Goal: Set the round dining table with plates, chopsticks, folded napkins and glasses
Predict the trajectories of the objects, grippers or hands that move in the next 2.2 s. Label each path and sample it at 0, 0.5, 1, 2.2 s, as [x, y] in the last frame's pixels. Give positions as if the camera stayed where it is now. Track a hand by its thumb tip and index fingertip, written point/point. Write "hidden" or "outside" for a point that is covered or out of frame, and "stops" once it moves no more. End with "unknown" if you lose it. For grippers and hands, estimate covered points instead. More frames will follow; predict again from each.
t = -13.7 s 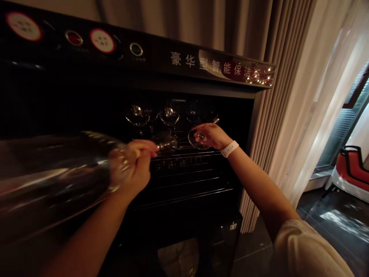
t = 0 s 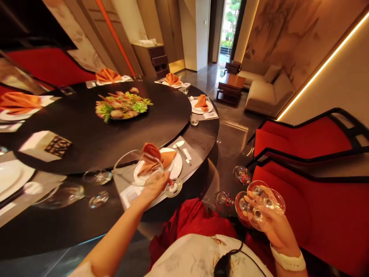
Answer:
clear wine glass: [144, 171] [180, 136] [199, 118] [198, 89]
bunch of wine glasses: [253, 200] [260, 138] [252, 106] [224, 69]
right hand: [258, 203]/[262, 187] [264, 133]/[267, 136] [255, 101]/[256, 104] [225, 67]/[224, 68]

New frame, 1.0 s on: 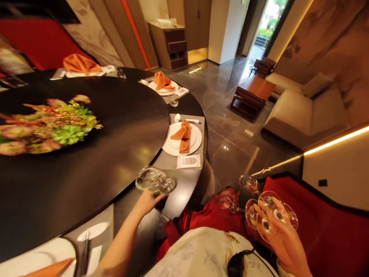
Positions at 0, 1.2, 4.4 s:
clear wine glass: [153, 181] [165, 126] hidden
bunch of wine glasses: [261, 208] [238, 81] outside
left hand: [166, 195]/[159, 198] [206, 90]/[208, 95] [10, 15]/[24, 23]
right hand: [270, 211]/[272, 198] [240, 79]/[239, 80] outside

